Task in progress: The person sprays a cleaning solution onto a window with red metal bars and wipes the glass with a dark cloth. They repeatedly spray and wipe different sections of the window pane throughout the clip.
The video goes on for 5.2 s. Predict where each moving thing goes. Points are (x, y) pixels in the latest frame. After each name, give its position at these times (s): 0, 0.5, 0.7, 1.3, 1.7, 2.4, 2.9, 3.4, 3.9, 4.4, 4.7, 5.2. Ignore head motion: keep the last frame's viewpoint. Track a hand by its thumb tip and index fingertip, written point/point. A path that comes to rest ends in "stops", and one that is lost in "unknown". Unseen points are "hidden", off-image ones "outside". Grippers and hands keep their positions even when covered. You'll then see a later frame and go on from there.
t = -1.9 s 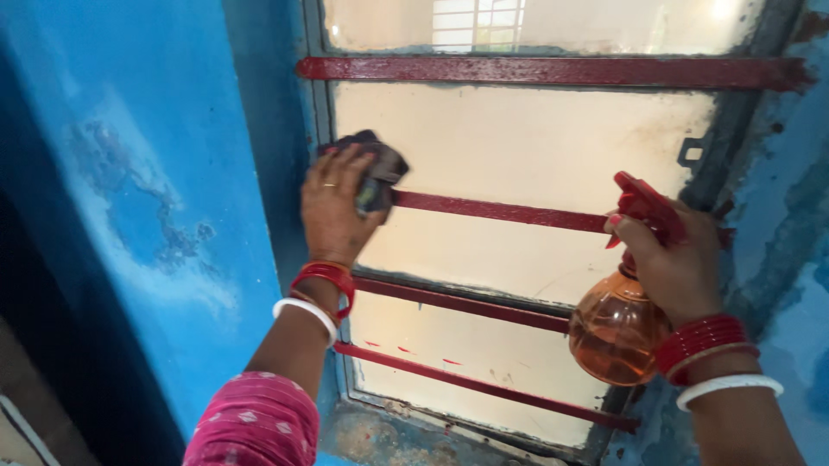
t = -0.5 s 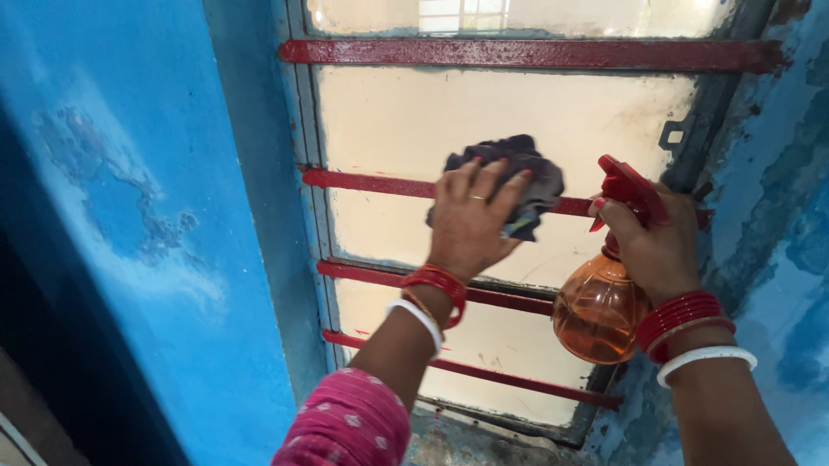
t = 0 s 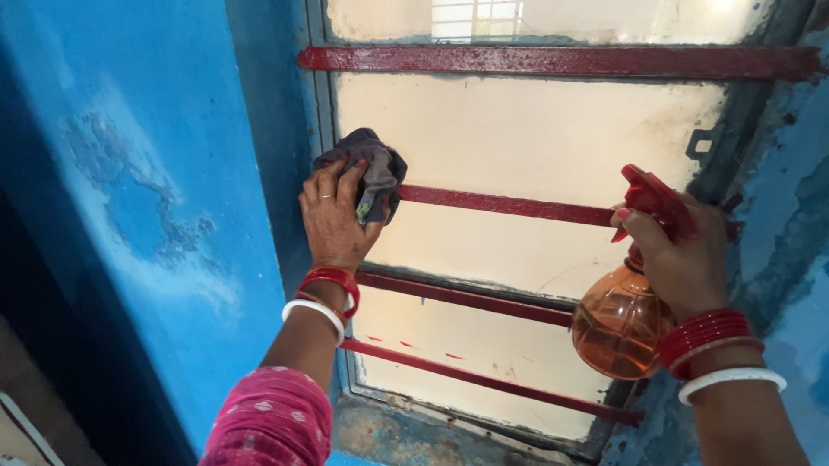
dark grey cloth: (367, 171) (367, 169) (381, 168) (558, 199) (487, 187) (386, 179) (406, 168) (578, 197) (494, 197) (421, 193) (441, 166) (455, 138)
orange spray bottle with red trigger: (628, 291) (624, 287) (627, 287) (628, 289) (631, 285) (638, 285) (641, 286) (636, 292) (644, 285) (640, 286) (648, 282) (647, 286)
left hand: (387, 202)/(366, 163) (383, 196)/(362, 160) (409, 204)/(378, 162) (572, 256)/(570, 191) (488, 249)/(489, 186) (402, 202)/(384, 169) (432, 198)/(404, 153) (611, 248)/(605, 175) (493, 241)/(503, 172) (445, 229)/(424, 172) (440, 218)/(443, 152) (462, 189)/(466, 127)
right hand: (630, 216)/(624, 176) (624, 214)/(620, 175) (626, 212)/(622, 174) (626, 213)/(625, 173) (636, 211)/(634, 170) (639, 213)/(636, 183) (648, 213)/(647, 175) (640, 211)/(640, 176) (649, 208)/(647, 173) (649, 210)/(648, 172) stops

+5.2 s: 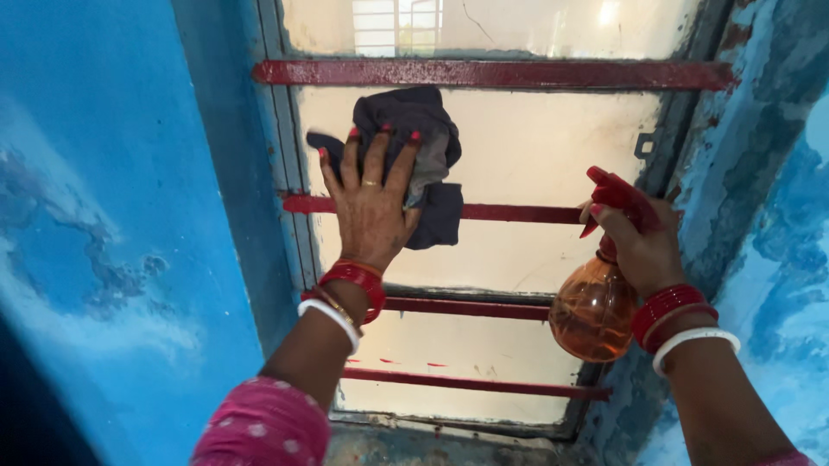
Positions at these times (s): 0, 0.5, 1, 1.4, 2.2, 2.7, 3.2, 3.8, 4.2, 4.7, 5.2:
dark grey cloth: (404, 153) (392, 162) (393, 164) (389, 162) (397, 152) (391, 145) (398, 148) (402, 148) (523, 160) (485, 158) (340, 147)
left hand: (416, 203)/(415, 142) (406, 209)/(440, 179) (387, 235)/(432, 186) (377, 244)/(433, 186) (424, 218)/(430, 184) (426, 181)/(427, 129) (423, 185)/(419, 142) (418, 179)/(410, 139) (552, 199)/(543, 154) (511, 199)/(508, 153) (357, 176)/(341, 140)
right hand: (598, 209)/(592, 174) (601, 207)/(593, 176) (602, 205)/(593, 170) (595, 202)/(586, 173) (596, 204)/(589, 173) (597, 206)/(590, 171) (596, 207)/(589, 173) (592, 206)/(586, 171) (579, 207)/(578, 193) (580, 207)/(576, 186) (581, 205)/(578, 175)

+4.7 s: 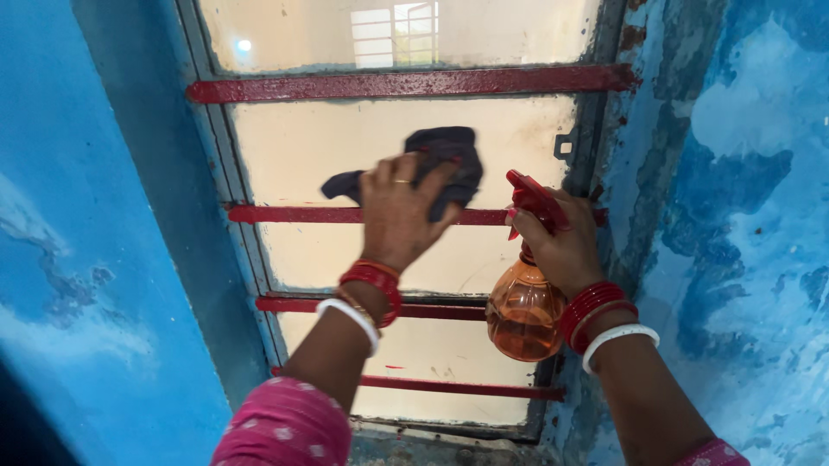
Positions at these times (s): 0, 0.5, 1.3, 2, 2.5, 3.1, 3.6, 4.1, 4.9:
dark grey cloth: (427, 170) (289, 165) (452, 168) (290, 167) (404, 166) (452, 168) (281, 137) (368, 61) (494, 60)
orange spray bottle with red trigger: (527, 283) (529, 281) (530, 280) (532, 278) (532, 280) (535, 282) (538, 283) (537, 278) (593, 178)
left hand: (454, 207)/(448, 164) (307, 191)/(289, 158) (475, 204)/(469, 160) (309, 199)/(290, 157) (427, 204)/(409, 159) (464, 212)/(465, 165) (279, 141)/(265, 115) (390, 88)/(361, 35) (513, 109)/(507, 37)
right hand: (513, 214)/(511, 194) (513, 212)/(510, 184) (514, 211)/(516, 200) (515, 209)/(516, 204) (517, 212)/(518, 206) (520, 212)/(519, 205) (522, 212)/(517, 182) (519, 209)/(519, 207) (590, 74)/(593, 31)

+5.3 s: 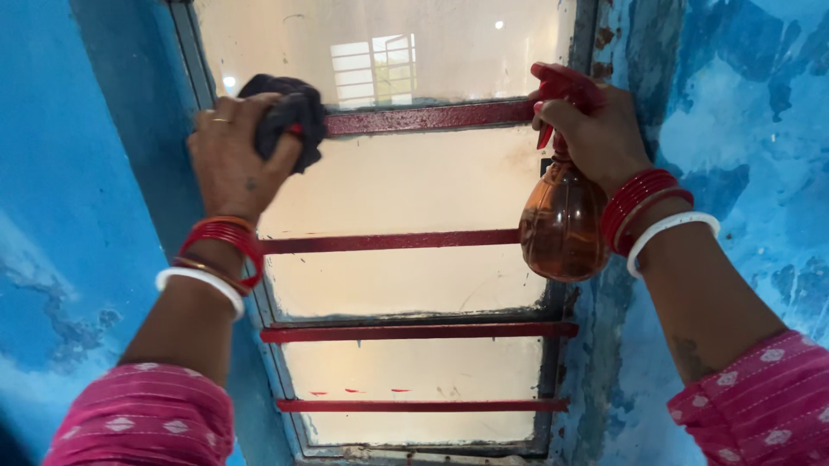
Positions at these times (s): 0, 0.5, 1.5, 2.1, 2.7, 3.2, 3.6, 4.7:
dark grey cloth: (282, 120) (316, 121) (383, 112) (253, 128) (465, 105) (442, 115) (317, 120) (403, 112)
orange spray bottle with red trigger: (565, 194) (559, 202) (559, 208) (554, 212) (552, 214) (552, 217) (555, 213) (562, 215)
left hand: (293, 139)/(276, 102) (330, 144)/(307, 104) (396, 143)/(380, 93) (262, 136)/(241, 112) (495, 129)/(469, 85) (458, 140)/(442, 90) (327, 136)/(307, 102) (426, 138)/(401, 94)
right hand: (546, 107)/(536, 75) (532, 109)/(532, 108) (530, 120)/(540, 114) (525, 124)/(535, 112) (525, 128)/(539, 105) (523, 133)/(528, 114) (525, 131)/(530, 136) (534, 128)/(541, 107)

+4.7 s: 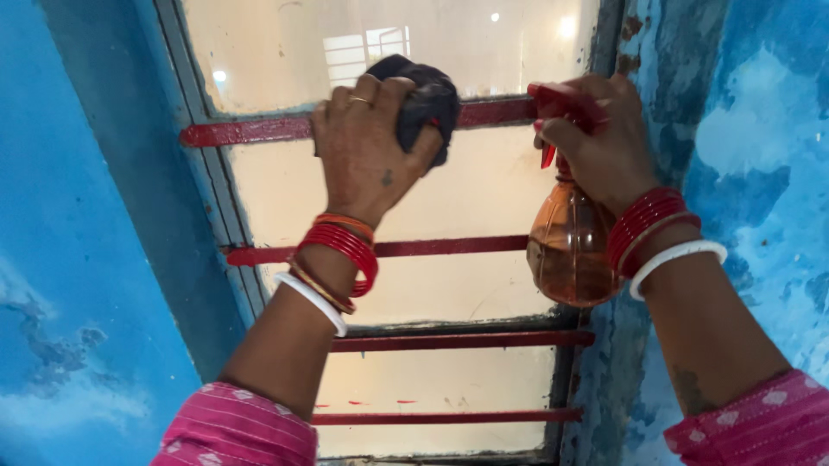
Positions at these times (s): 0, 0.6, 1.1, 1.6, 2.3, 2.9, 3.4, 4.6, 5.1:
dark grey cloth: (408, 106) (456, 103) (461, 114) (459, 123) (462, 110) (454, 109) (455, 108) (303, 111) (481, 106)
orange spray bottle with red trigger: (571, 216) (564, 219) (563, 219) (565, 218) (563, 220) (558, 222) stops
left hand: (431, 134)/(407, 87) (481, 132)/(458, 80) (487, 130)/(465, 78) (489, 127)/(464, 84) (488, 133)/(464, 79) (481, 137)/(458, 84) (487, 131)/(459, 78) (321, 131)/(292, 91) (517, 133)/(491, 76)
right hand: (544, 125)/(551, 104) (536, 131)/(541, 118) (540, 131)/(558, 103) (545, 126)/(556, 115) (540, 136)/(548, 109) (535, 135)/(542, 110) (536, 137)/(540, 120) (531, 131)/(540, 117) (538, 136)/(544, 111)

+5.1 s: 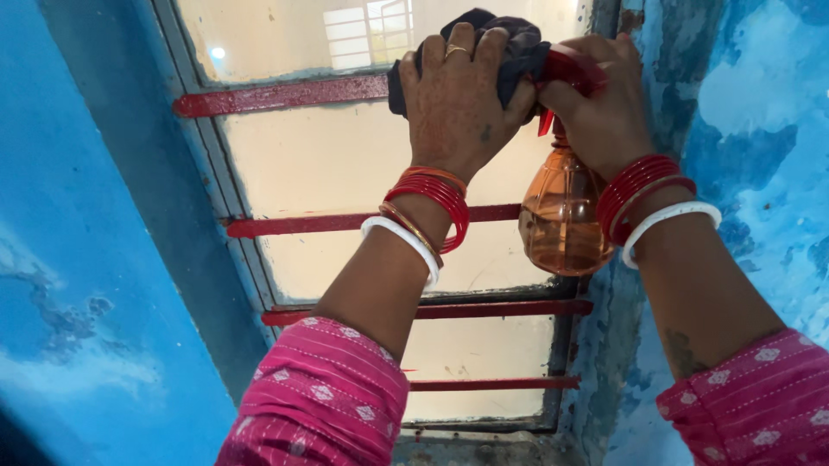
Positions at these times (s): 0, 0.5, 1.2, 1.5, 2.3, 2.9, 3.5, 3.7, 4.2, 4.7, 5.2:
dark grey cloth: (486, 62) (328, 77) (277, 80) (381, 68) (402, 70) (262, 89) (436, 64) (482, 59) (448, 68) (280, 89) (389, 88)
left hand: (523, 89)/(495, 29) (341, 104)/(316, 53) (294, 89)/(260, 59) (408, 90)/(367, 43) (424, 100)/(396, 45) (269, 103)/(243, 71) (469, 94)/(436, 41) (521, 86)/(491, 30) (478, 97)/(449, 39) (303, 105)/(268, 64) (431, 139)/(395, 81)

